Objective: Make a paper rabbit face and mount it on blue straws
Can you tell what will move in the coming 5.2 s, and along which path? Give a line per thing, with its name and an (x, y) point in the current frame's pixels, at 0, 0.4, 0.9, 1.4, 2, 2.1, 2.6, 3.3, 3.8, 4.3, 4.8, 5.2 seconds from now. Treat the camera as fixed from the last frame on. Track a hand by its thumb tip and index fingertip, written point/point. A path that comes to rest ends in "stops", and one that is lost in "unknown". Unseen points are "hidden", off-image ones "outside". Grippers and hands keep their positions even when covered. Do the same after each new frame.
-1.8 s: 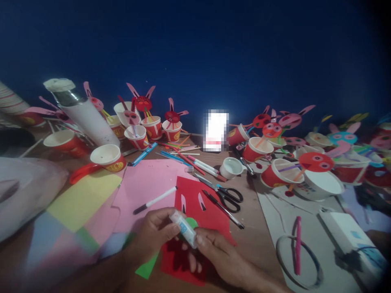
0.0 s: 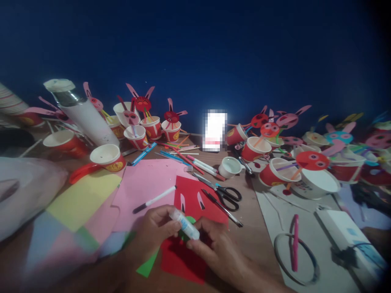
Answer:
white glue stick: (185, 225) (185, 226) (185, 226) (184, 228) (196, 169) (192, 168) (186, 170) stops
pink paper rabbit ear: (183, 203) (183, 203) (183, 203) (183, 203) (183, 203) (183, 203) (183, 203) (183, 203) (183, 206) (180, 203) (185, 214) (186, 214)
left hand: (182, 223)/(180, 222) (182, 221)/(175, 224) (185, 233)/(187, 227) (184, 233)/(183, 230) (175, 211)/(178, 214) (175, 212)/(177, 214) (173, 211)/(177, 215) (174, 209)/(177, 213) (174, 210)/(176, 213) (173, 207)/(176, 207) (180, 217)/(179, 213) (181, 218)/(177, 222)
right hand: (189, 243)/(192, 241) (186, 241)/(193, 238) (188, 243)/(191, 241) (185, 242)/(184, 228) (195, 173)/(195, 167) (191, 172)/(191, 168) (187, 175)/(188, 169) (191, 196)/(185, 198) (184, 195)/(181, 196) (189, 196)/(185, 199) (194, 206)/(195, 209) (195, 206)/(195, 208)

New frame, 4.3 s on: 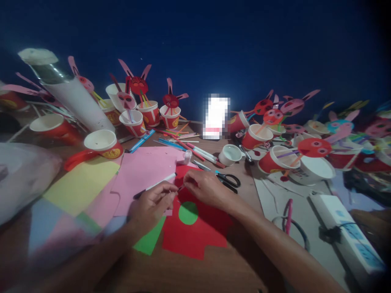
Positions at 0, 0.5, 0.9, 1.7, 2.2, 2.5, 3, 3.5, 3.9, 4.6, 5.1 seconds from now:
pink paper rabbit ear: (180, 189) (186, 199) (187, 199) (197, 212) (202, 222) (199, 223) (201, 224) (199, 222) stops
left hand: (174, 193)/(176, 193) (181, 202)/(179, 198) (181, 203)/(177, 206) (183, 213)/(189, 217) (184, 221)/(189, 222) (185, 222)/(193, 223) (181, 220)/(192, 222) (183, 223)/(193, 226) (184, 224)/(196, 224) (189, 227)/(195, 225) (190, 228)/(196, 225)
right hand: (189, 182)/(185, 185) (194, 192)/(195, 195) (195, 192)/(195, 194) (196, 217)/(194, 205) (206, 228)/(204, 217) (203, 221)/(204, 220) (209, 225)/(203, 218) (207, 224)/(202, 215) stops

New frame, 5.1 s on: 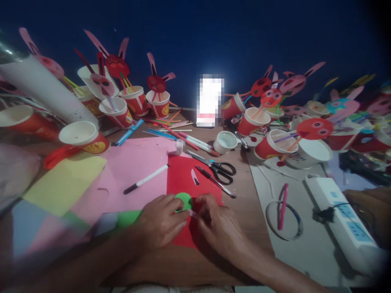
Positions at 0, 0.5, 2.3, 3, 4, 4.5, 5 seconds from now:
pink paper rabbit ear: (195, 177) (195, 177) (195, 177) (194, 177) (194, 176) (192, 172) (179, 197)
left hand: (184, 220)/(189, 216) (184, 220)/(187, 217) (173, 202)/(180, 204) (173, 199)/(179, 202) (173, 200)/(179, 203) (174, 197)/(178, 202) (176, 193)/(173, 202)
right hand: (201, 216)/(196, 205) (198, 215)/(195, 205) (204, 177)/(199, 181) (194, 169)/(193, 169) (194, 169)/(192, 170) (190, 174)/(190, 177) (191, 196)/(184, 200)

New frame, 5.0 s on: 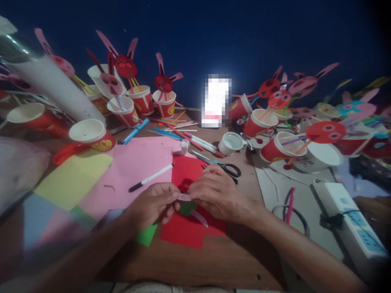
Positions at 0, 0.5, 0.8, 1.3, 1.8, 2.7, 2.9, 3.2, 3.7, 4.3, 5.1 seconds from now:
pink paper rabbit ear: (185, 197) (186, 197) (190, 195) (197, 203) (197, 206) (197, 206) (197, 206) (197, 207) (197, 207) hidden hidden
left hand: (181, 193)/(178, 201) (182, 197)/(179, 205) (179, 195)/(185, 195) (185, 211)/(193, 210) (185, 209)/(193, 208) (185, 211)/(196, 207) (185, 210)/(197, 206) (186, 211)/(197, 206) (184, 212)/(195, 208) (184, 212)/(195, 208) (187, 216)/(193, 209)
right hand: (196, 196)/(190, 200) (187, 198)/(187, 195) (201, 194)/(199, 199) (208, 201)/(204, 206) (207, 204)/(205, 209) (204, 205)/(200, 205) (204, 205)/(200, 205) (205, 206)/(200, 205) (203, 205)/(202, 202) (204, 204)/(207, 202) (203, 220)/(197, 212)

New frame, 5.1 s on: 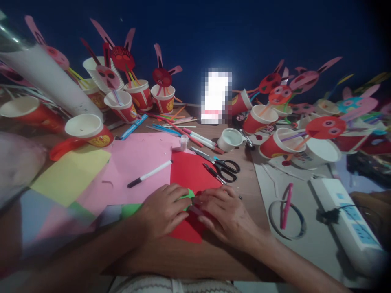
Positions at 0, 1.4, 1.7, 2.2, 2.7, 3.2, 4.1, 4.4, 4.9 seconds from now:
pink paper rabbit ear: (196, 211) (182, 166) (183, 167) (177, 176) (181, 183) (180, 183) (177, 179) stops
pink paper rabbit ear: hidden (193, 167) (195, 168) (189, 175) (194, 181) (200, 177) stops
round green paper rabbit face: (189, 197) (185, 187) (187, 189) (184, 197) (187, 203) (187, 203) (185, 198) stops
left hand: (186, 211)/(192, 204) (175, 181)/(175, 188) (175, 183)/(179, 189) (189, 197)/(181, 200) (189, 201)/(184, 205) (190, 201)/(184, 204) (189, 195)/(185, 199) stops
right hand: (201, 215)/(196, 207) (197, 186)/(192, 183) (195, 187)/(195, 193) (193, 190)/(193, 195) (193, 189)/(194, 194) (198, 182)/(198, 189) (196, 185)/(195, 191) stops

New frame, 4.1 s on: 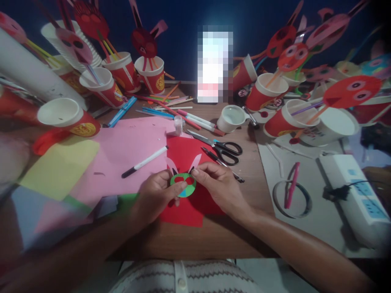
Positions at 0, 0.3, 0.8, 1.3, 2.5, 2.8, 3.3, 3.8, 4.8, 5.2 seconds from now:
left hand: (186, 182)/(182, 186) (186, 182)/(182, 186) (186, 182)/(182, 185) (186, 182)/(181, 184) (187, 181)/(182, 183) (184, 179)/(182, 181) (187, 182)/(184, 183) (184, 182)/(182, 182) (176, 177)/(174, 185) (174, 177)/(172, 187)
right hand: (192, 171)/(192, 177) (192, 171)/(193, 178) (192, 172)/(191, 177) (190, 175)/(193, 177) (191, 174)/(191, 176) (198, 165)/(194, 179) (190, 172)/(191, 179) (195, 169)/(194, 183) (190, 179)/(196, 182) (189, 182)/(196, 184)

